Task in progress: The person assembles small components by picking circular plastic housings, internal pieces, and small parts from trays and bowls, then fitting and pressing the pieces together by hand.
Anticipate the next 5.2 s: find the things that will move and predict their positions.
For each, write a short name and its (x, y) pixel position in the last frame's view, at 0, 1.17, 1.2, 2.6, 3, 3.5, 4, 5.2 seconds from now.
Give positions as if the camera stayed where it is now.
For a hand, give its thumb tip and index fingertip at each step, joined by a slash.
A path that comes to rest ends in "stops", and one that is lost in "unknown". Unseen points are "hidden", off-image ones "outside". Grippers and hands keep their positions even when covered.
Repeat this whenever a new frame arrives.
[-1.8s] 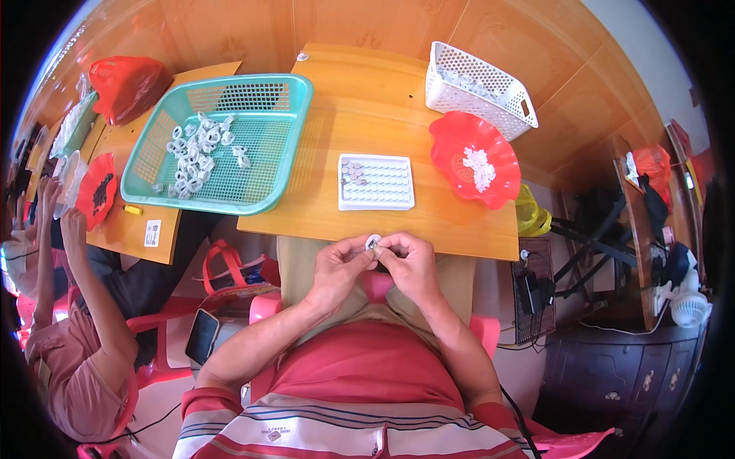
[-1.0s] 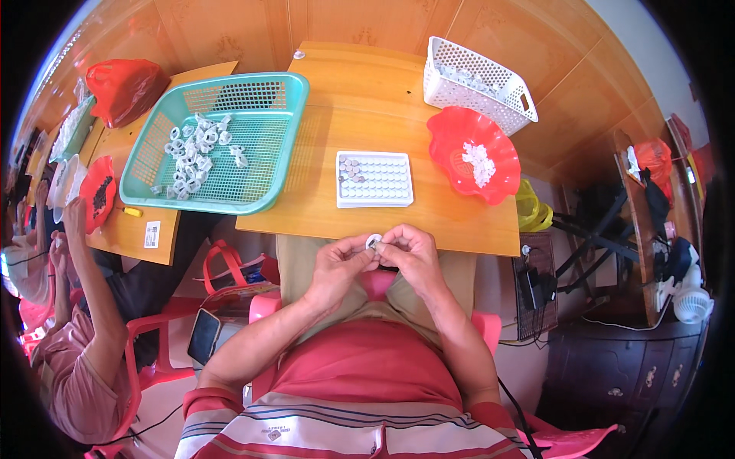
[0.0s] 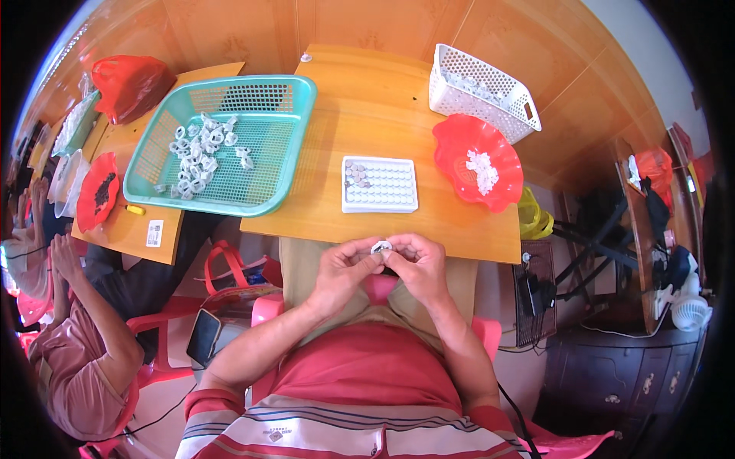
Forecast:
white circular plastic housing: (381, 248) (383, 249) (384, 249) (385, 252) (386, 253) (387, 254) (385, 255) (362, 238)
left hand: (377, 257)/(382, 242) (377, 258)/(382, 244) (377, 259)/(382, 245) (376, 265)/(380, 250) (379, 264)/(380, 252) (380, 265)/(383, 252) (380, 269)/(382, 253) (355, 240)/(359, 228)
right hand: (387, 252)/(384, 245) (391, 254)/(389, 250) (391, 254)/(389, 250) (393, 258)/(393, 254) (394, 258)/(395, 253) (397, 260)/(397, 253) (394, 264)/(395, 256) (387, 196)/(390, 190)

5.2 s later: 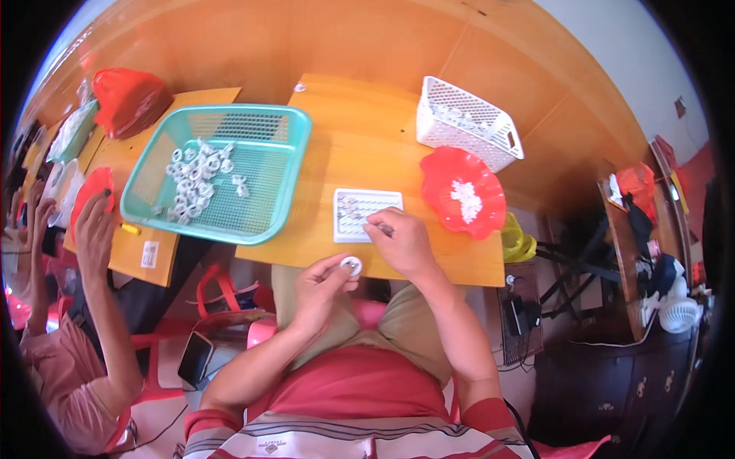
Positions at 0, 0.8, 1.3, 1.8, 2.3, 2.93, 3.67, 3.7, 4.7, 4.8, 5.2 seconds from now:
white circular plastic housing: (351, 266) (362, 276) (363, 277) (366, 269) (366, 272) (363, 273) (363, 275) (364, 273) hidden hidden hidden
small white plastic cover: hidden hidden (459, 197) (382, 267) (369, 276) (364, 275) (365, 277) (367, 275) hidden hidden hidden
silver button cell: (351, 267) (362, 277) (363, 278) (365, 271) hidden hidden hidden hidden hidden hidden hidden
left hand: (345, 268)/(349, 257) (357, 277)/(361, 267) (358, 278)/(361, 269) (359, 276)/(363, 262) (361, 279)/(365, 264) (361, 280)/(365, 267) (362, 281)/(367, 270) (363, 280)/(367, 269) (251, 189)/(248, 173) (245, 192)/(241, 175) (239, 195)/(237, 189)
right hand: (376, 227)/(378, 221) (457, 200)/(459, 196) (456, 201)/(456, 200) (389, 269)/(384, 263) (376, 275)/(373, 272) (370, 275)/(368, 271) (372, 275)/(370, 273) (373, 275)/(370, 273) (447, 188)/(444, 184) (439, 201)/(436, 197) (431, 218)/(429, 214)

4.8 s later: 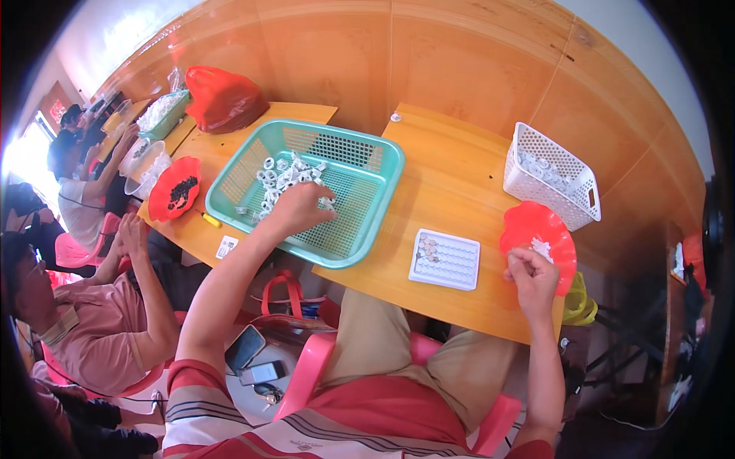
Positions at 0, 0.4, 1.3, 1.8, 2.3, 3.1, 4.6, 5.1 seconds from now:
white circular plastic housing: (326, 203) (329, 205) (383, 254) (393, 279) (396, 290) (399, 296) (294, 281) (399, 309)
left hand: (334, 214)/(332, 196) (327, 214)/(326, 208) (389, 265)/(391, 241) (401, 289)/(402, 264) (401, 294)/(402, 277) (403, 301)/(403, 291) (299, 285)/(298, 265) (397, 314)/(401, 293)
right hand: (515, 258)/(513, 253) (504, 273)/(503, 269) (496, 287)/(493, 285) (486, 295)/(484, 291) (454, 268)/(456, 259) (443, 260)/(445, 258) (471, 263)/(469, 257) (460, 275)/(459, 265)

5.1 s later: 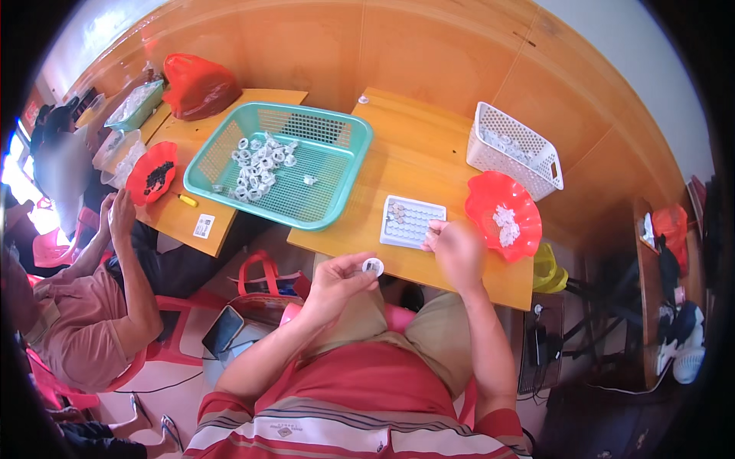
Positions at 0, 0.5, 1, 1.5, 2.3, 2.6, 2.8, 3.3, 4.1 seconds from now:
white circular plastic housing: (373, 267) (403, 267) (409, 269) (409, 272) (407, 271) stops
silver button cell: (430, 233) (433, 246) (429, 261) (415, 269) (408, 275) stops
left hand: (372, 273)/(374, 255) (402, 272)/(402, 258) (406, 273)/(409, 259) (406, 278)/(410, 261) (404, 281)/(409, 264) (405, 281)/(410, 265) (407, 282)/(413, 267) (406, 280)/(411, 268) (403, 278)/(406, 267)
right hand: (429, 235)/(427, 226) (434, 249)/(432, 239) (430, 265)/(429, 258) (422, 273)/(420, 266) (419, 278)/(415, 272) stops

